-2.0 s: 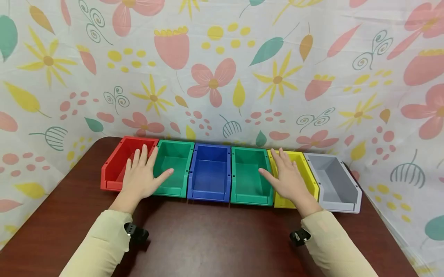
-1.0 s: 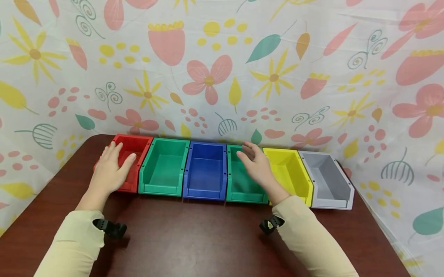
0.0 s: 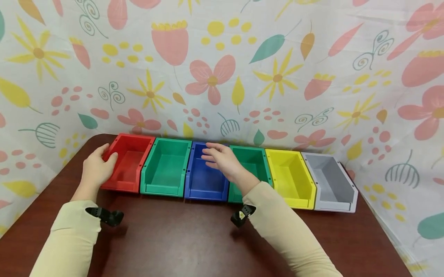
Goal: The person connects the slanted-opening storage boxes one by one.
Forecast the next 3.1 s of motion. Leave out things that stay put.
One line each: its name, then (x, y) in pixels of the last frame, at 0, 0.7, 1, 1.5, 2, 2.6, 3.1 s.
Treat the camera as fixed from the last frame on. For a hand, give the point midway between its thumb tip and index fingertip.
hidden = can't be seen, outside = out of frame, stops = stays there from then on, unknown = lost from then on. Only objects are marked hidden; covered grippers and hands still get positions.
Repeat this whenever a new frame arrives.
red storage bin: (128, 162) (128, 162) (128, 162) (126, 161) (125, 161) (121, 161) (117, 161)
left hand: (118, 147) (114, 152) (113, 152) (115, 151) (115, 151) (111, 151) (110, 152)
right hand: (213, 146) (197, 151) (193, 149) (188, 149) (189, 147) (193, 145) (187, 146)

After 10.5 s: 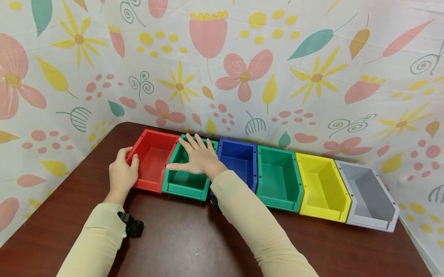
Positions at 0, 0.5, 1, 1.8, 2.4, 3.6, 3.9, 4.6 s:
left hand: (140, 151) (141, 150) (141, 150) (141, 150) (142, 152) (186, 148) (183, 145) (180, 144)

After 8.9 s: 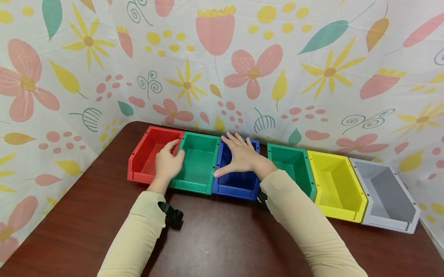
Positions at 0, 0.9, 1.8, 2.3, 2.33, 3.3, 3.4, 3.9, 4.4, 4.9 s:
green storage bin: (195, 162) (195, 161) (196, 161) (196, 161) (196, 162) (195, 163) (195, 162) (186, 160) stops
green storage bin: (290, 174) (290, 174) (290, 174) (290, 174) (290, 174) (290, 174) (290, 174) (290, 174) (282, 174) (275, 175)
left hand: (187, 143) (187, 143) (187, 143) (187, 143) (187, 143) (187, 143) (186, 143) (180, 143) (204, 148) (217, 157)

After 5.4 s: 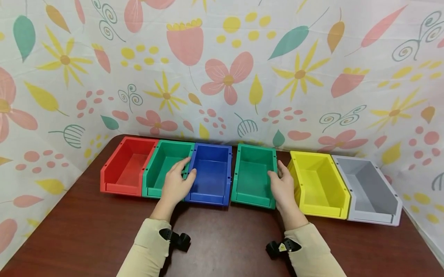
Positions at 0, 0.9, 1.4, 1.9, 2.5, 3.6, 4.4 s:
blue storage bin: (209, 174) (203, 174) (202, 172) (201, 172) (199, 171) (193, 175) (190, 175)

